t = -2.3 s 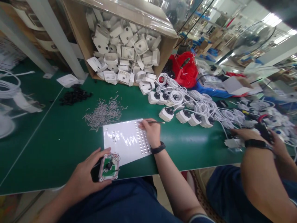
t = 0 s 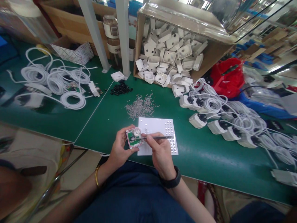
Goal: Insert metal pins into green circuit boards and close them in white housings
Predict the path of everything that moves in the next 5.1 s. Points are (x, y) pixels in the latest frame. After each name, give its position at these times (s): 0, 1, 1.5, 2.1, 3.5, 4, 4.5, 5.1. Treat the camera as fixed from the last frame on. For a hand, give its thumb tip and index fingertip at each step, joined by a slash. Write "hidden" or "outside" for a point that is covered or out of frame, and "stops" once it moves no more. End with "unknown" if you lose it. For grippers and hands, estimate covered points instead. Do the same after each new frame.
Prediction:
white housing with green circuit board and cable: (134, 138) (134, 137) (134, 137) (136, 135) (137, 143) (135, 143) (134, 143) (121, 144)
black tweezers: (159, 138) (158, 137) (174, 134) hidden hidden hidden hidden (142, 140)
white housing cover: hidden hidden hidden hidden (149, 138) (142, 140) (139, 143) (127, 142)
left hand: (139, 149)/(130, 129) (139, 147)/(128, 129) (135, 143)/(135, 136) (136, 141)/(136, 132) (141, 148)/(139, 132) (140, 149)/(138, 133) (141, 150)/(137, 133) (124, 149)/(126, 128)
right hand: (148, 136)/(150, 137) (146, 135)/(149, 137) (166, 122)/(161, 120) (160, 77)/(157, 77) (148, 132)/(143, 129) (145, 137)/(140, 132) (141, 139)/(139, 132) (127, 150)/(130, 143)

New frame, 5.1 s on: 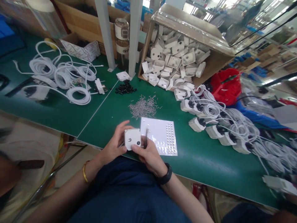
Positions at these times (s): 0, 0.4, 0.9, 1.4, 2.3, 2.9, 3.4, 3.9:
white housing with green circuit board and cable: (126, 141) (126, 142) (126, 151) (151, 140) (150, 127) stops
black tweezers: (146, 138) (145, 140) (159, 143) (175, 145) (171, 104) (159, 113) (155, 119) (157, 118)
white housing cover: (133, 139) (132, 140) (136, 145) (156, 147) (151, 132) stops
left hand: (129, 145)/(130, 125) (129, 130)/(133, 133) (101, 158)/(106, 166) unknown
right hand: (132, 146)/(134, 141) (130, 147)/(136, 143) (140, 150)/(137, 149) (159, 153)/(158, 139) (167, 110)/(167, 108) (158, 117)/(154, 117) (152, 122)/(150, 122) (151, 122)/(149, 123)

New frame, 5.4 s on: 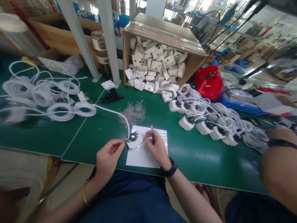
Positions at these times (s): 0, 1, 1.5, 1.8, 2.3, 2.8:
white housing with green circuit board and cable: (134, 138) (133, 139) (138, 138) (167, 133) (186, 128) (187, 125)
black tweezers: (153, 136) (141, 138) (140, 140) (172, 139) hidden hidden
white housing cover: (135, 143) (134, 144) (138, 145) (165, 138) (179, 130) (183, 128)
left hand: (122, 143)/(122, 141) (92, 123)/(81, 122) unknown
right hand: (146, 139)/(146, 136) (142, 146)/(135, 128) (139, 149)/(139, 133) (167, 144)/(173, 130) (185, 136)/(190, 129) (189, 128)/(196, 126)

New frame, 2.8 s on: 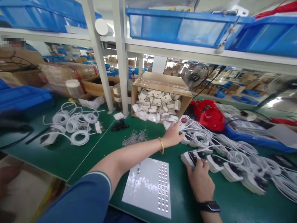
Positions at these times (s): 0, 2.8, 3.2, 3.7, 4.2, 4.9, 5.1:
white housing cover: (187, 162) (189, 169) stops
bundle of red rubber rings: hidden hidden (217, 95) (209, 89) (136, 155) (122, 153) (127, 157)
white twist tie: hidden hidden hidden hidden hidden (127, 149) (133, 151)
right hand: (189, 161)/(198, 159) (217, 99)/(216, 100) (223, 91)/(222, 88) (214, 91)/(208, 87) (144, 152)/(138, 142) (143, 150)/(146, 152) (133, 155)/(137, 154)

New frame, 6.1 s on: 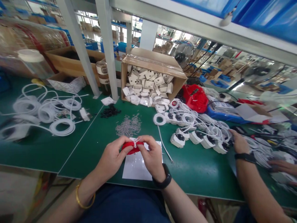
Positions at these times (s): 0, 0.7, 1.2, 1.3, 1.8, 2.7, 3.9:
bundle of red rubber rings: (133, 147) (128, 149) (131, 148) (133, 149) (125, 149) (126, 151) (131, 149)
white twist tie: (135, 142) (132, 146) (137, 146) (138, 146) (131, 131) (131, 139) hidden
left hand: (133, 145)/(133, 147) (129, 146)/(131, 148) (132, 148)/(134, 150) (133, 147)/(134, 150) (127, 143)/(129, 146) (126, 143)/(130, 142) (133, 148)/(137, 145)
right hand: (139, 143)/(137, 144) (149, 141)/(142, 144) (137, 141)/(137, 146) (138, 138)/(139, 143) (144, 134)/(150, 131) (134, 144)/(141, 143) (137, 147)/(143, 143)

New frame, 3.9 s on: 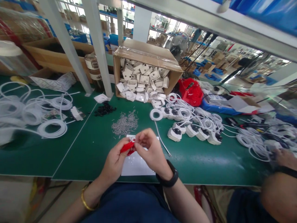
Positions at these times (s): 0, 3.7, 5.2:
bundle of red rubber rings: (128, 147) (96, 119) (103, 127)
left hand: (130, 146)/(135, 143) (94, 119)/(96, 118) (64, 155)/(63, 149)
right hand: (135, 145)/(141, 140) (164, 169)/(159, 168) (101, 123)/(100, 125)

